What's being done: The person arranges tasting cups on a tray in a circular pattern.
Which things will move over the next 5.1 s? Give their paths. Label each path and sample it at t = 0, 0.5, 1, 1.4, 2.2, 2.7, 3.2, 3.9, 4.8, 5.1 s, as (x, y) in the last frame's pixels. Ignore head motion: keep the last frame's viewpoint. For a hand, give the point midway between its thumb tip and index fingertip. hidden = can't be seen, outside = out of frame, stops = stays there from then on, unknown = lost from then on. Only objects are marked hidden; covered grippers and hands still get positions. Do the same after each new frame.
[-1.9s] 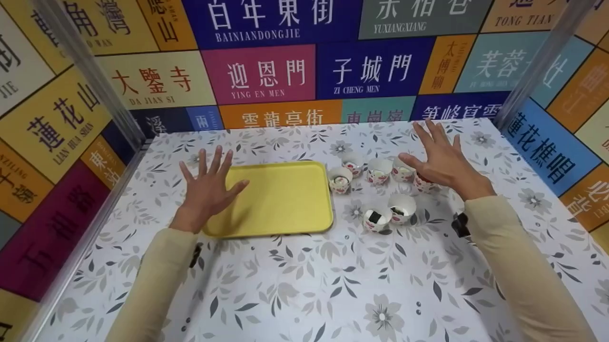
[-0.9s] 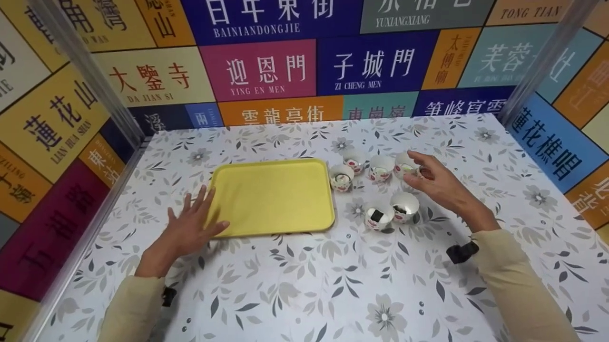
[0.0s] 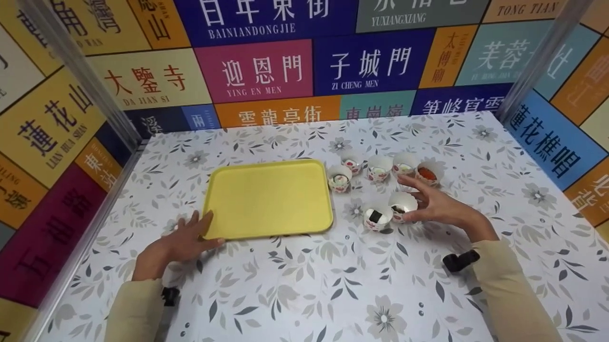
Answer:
floral paper cup with flat dark food: (402, 205) (402, 205) (402, 205) (403, 206) (402, 204) (403, 195) (400, 189) (397, 178) (354, 171) (340, 172)
right hand: (405, 190) (404, 195) (403, 198) (403, 199) (401, 198) (402, 189) (400, 179) (396, 173) (355, 167) (341, 167)

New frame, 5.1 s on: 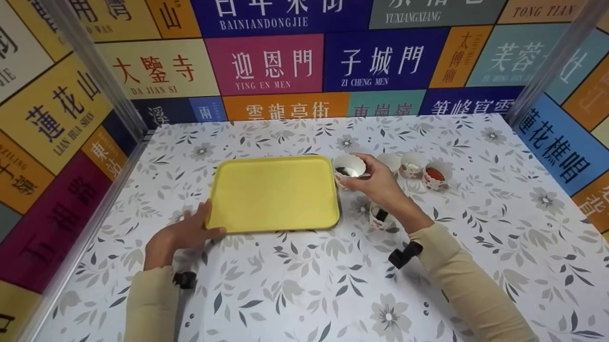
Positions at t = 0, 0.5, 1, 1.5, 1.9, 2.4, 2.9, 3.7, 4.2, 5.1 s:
floral paper cup with flat dark food: (349, 169) (326, 171) (310, 167) (297, 164) (287, 162) (280, 161) (276, 161) stops
right hand: (350, 164) (329, 166) (313, 163) (300, 160) (291, 158) (286, 157) (282, 157) (280, 157) (284, 151) (294, 148)

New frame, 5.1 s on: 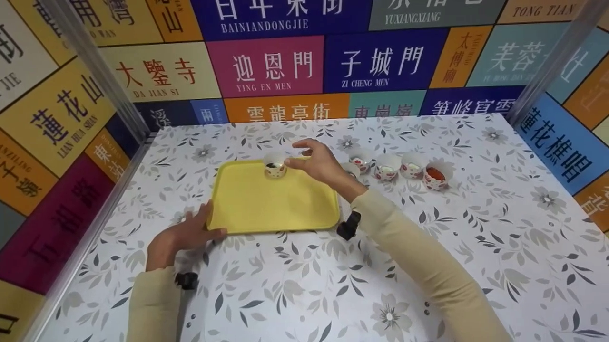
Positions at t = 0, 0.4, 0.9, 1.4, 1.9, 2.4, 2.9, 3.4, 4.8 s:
right hand: (295, 149) (310, 154) (336, 163) (363, 177) (382, 188) (384, 198) (385, 204) (384, 209) (382, 199)

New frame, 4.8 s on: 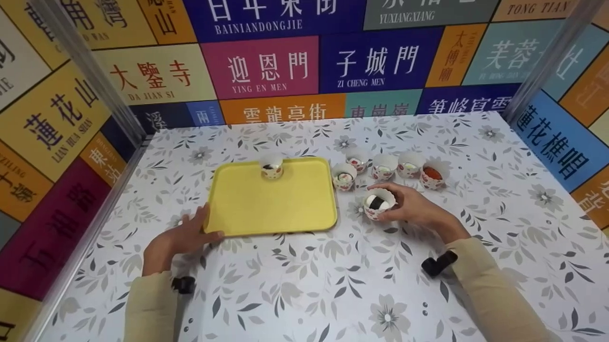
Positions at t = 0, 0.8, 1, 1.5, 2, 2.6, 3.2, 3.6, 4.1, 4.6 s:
floral paper cup with seaweed rice ball: (379, 204) (365, 194) (359, 191) (338, 186) (318, 180) (301, 176) (295, 176) (293, 177) stops
right hand: (379, 200) (366, 189) (361, 184) (339, 180) (320, 174) (304, 171) (300, 173) stops

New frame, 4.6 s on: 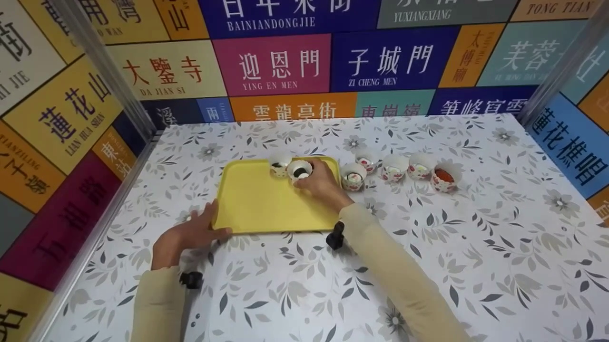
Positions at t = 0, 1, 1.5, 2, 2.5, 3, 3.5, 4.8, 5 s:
right hand: (305, 169) (315, 164) (332, 161) (351, 161) (363, 160) (365, 164) (364, 170) stops

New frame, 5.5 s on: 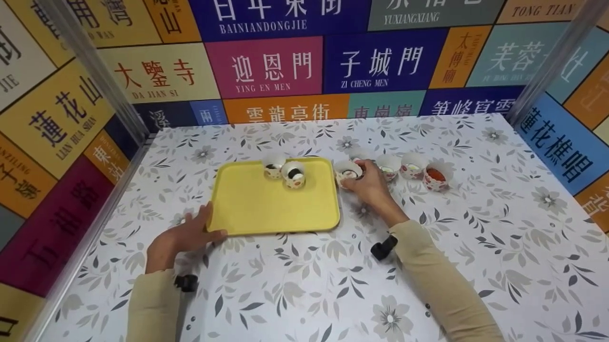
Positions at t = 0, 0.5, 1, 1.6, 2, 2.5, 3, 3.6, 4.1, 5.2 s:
floral paper cup with sushi roll: (347, 173) (340, 174) (327, 182) (307, 188) (298, 193) (294, 194) stops
right hand: (355, 167) (346, 169) (333, 178) (313, 184) (305, 191) (301, 190) (302, 189) (303, 190) (306, 186) (357, 169)

